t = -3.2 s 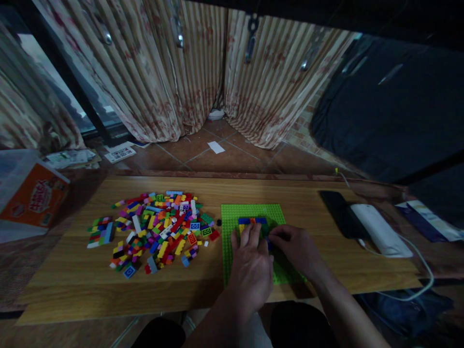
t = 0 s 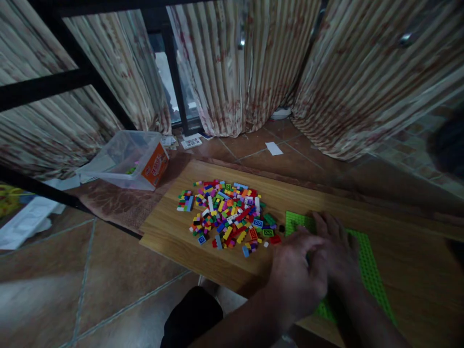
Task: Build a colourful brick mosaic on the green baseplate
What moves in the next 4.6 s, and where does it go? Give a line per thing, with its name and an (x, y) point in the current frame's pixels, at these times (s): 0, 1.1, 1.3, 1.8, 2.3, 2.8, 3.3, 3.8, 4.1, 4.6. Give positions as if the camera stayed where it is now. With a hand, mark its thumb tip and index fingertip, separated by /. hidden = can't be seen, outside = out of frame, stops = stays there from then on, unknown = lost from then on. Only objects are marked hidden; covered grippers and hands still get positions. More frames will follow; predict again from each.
dark green brick: (270, 220) (270, 220) (270, 220) (270, 220) (270, 220) (270, 220) (270, 220) (270, 220) (274, 216) (332, 223)
left hand: (321, 251)/(332, 244) (345, 275)/(357, 278) (346, 279)/(359, 280) (340, 276)/(349, 273) (315, 250)/(329, 249) (224, 205)/(234, 196) (229, 204)/(232, 203) (232, 210)/(235, 211) (231, 210)/(238, 204) (285, 229)/(295, 225)
right hand: (308, 231)/(315, 214) (316, 225)/(323, 215) (316, 225)/(323, 214) unknown

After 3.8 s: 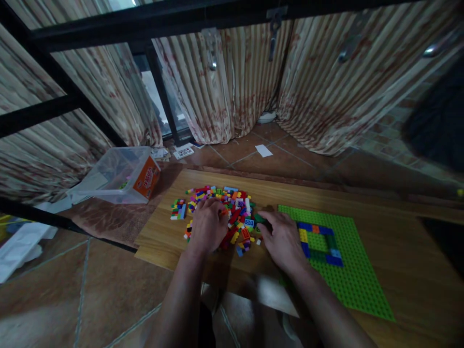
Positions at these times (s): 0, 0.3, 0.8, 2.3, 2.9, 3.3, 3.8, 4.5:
dark green brick: (260, 219) (263, 215) (316, 215) (313, 236) (313, 235) (297, 231) (271, 232) (264, 234)
left hand: (223, 214)/(226, 214) (221, 214)/(228, 207) (271, 226)/(280, 221) (300, 245)/(307, 238) (303, 248)/(309, 243) (276, 226)/(286, 219) (224, 204)/(230, 197) (243, 211)/(243, 206)
right hand: (260, 224)/(256, 214) (270, 219)/(262, 210) (324, 222)/(319, 213) (322, 237)/(313, 229) (321, 237)/(314, 233) (307, 238)/(303, 232) (273, 240)/(273, 235) (270, 233)/(267, 229)

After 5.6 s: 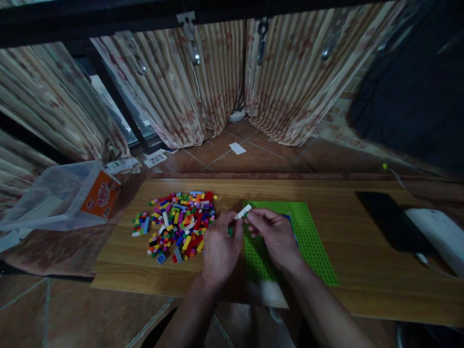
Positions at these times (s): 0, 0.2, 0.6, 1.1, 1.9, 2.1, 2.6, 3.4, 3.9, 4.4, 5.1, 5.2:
long white brick: (244, 212) (243, 213) (225, 210) (244, 218) (272, 222) (273, 222) (277, 221) stops
left hand: (239, 222)/(241, 220) (242, 223)/(244, 224) (222, 218)/(224, 218) (237, 221)/(241, 224) (263, 227)/(263, 214) (264, 229)/(265, 216) (269, 237)/(270, 221) (265, 238)/(268, 221) (267, 232)/(267, 215) (200, 203)/(203, 197) (179, 212)/(185, 203) (180, 215)/(188, 205)
right hand: (247, 214)/(246, 215) (246, 215)/(246, 216) (237, 229)/(232, 229) (250, 221)/(244, 216) (281, 222)/(278, 225) (280, 222)/(278, 225) (287, 219)/(283, 218) (287, 218)/(282, 220) (295, 206)/(290, 208) (240, 233)/(233, 227) (224, 228)/(219, 224) (223, 227)/(218, 223)

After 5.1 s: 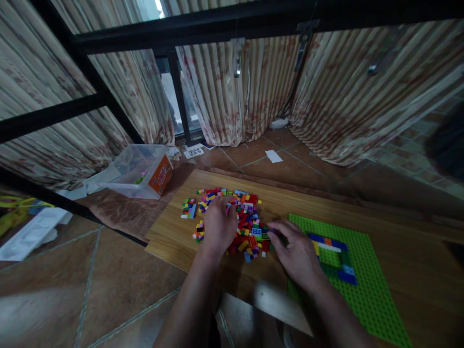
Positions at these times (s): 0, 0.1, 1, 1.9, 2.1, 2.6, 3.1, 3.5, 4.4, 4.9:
short white brick: hidden hidden hidden hidden (250, 216) (269, 228) stops
left hand: (230, 206)/(235, 199) (229, 209)/(236, 201) (230, 229)/(241, 220) (239, 210)/(241, 209) (252, 209)/(248, 205) (263, 223)/(268, 217) (247, 200)/(250, 187) (242, 205)/(249, 198) (237, 217)/(242, 200) (235, 220)/(237, 208)
right hand: (271, 234)/(265, 228) (270, 233)/(265, 227) (272, 234)/(265, 232) (274, 233)/(266, 231) (274, 230)/(267, 227) (276, 233)/(270, 230) (274, 227)/(268, 226) (279, 223)/(273, 222) (248, 209)/(245, 207) (244, 221)/(241, 220)

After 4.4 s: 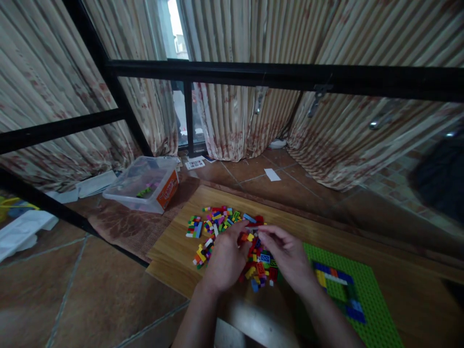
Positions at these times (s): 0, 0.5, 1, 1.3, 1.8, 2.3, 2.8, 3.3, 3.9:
small orange brick: hidden (239, 237) (268, 255) (307, 277) (349, 285) (333, 278) stops
left hand: (248, 242)/(254, 224) (247, 244)/(248, 232) (274, 262)/(274, 249) (308, 276)/(300, 262) (322, 273)/(326, 272) (323, 277)/(329, 278) (324, 273)/(319, 268) stops
right hand: (261, 235)/(257, 231) (255, 246)/(250, 244) (275, 267)/(266, 247) (302, 282)/(296, 279) (353, 289)/(346, 283) (335, 282)/(330, 273) (351, 278)/(348, 269) (344, 279)/(343, 268) (336, 275)/(339, 265)

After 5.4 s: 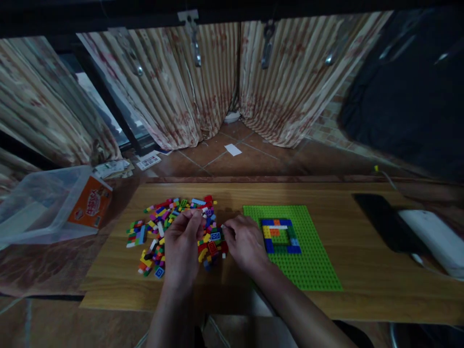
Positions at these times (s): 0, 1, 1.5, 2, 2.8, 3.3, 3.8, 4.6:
dark green brick: (231, 244) (231, 244) (231, 244) (231, 244) (231, 244) (231, 244) (231, 244) (245, 237)
short white brick: hidden (299, 214) (296, 224) (296, 222) (296, 219) (243, 244) (232, 238) (230, 248)
left hand: (204, 214)/(200, 218) (270, 242)/(272, 229) (289, 247)/(285, 228) (289, 245)/(286, 229) (260, 224)/(259, 211) (191, 207)/(192, 204) (174, 213)/(176, 209) (202, 214)/(202, 211)
right hand: (225, 229)/(224, 232) (302, 214)/(299, 217) (301, 224)/(297, 223) (296, 226)/(291, 225) (297, 217)/(291, 213) (245, 241)/(239, 237) (235, 245)/(231, 238) (246, 245)/(242, 232)

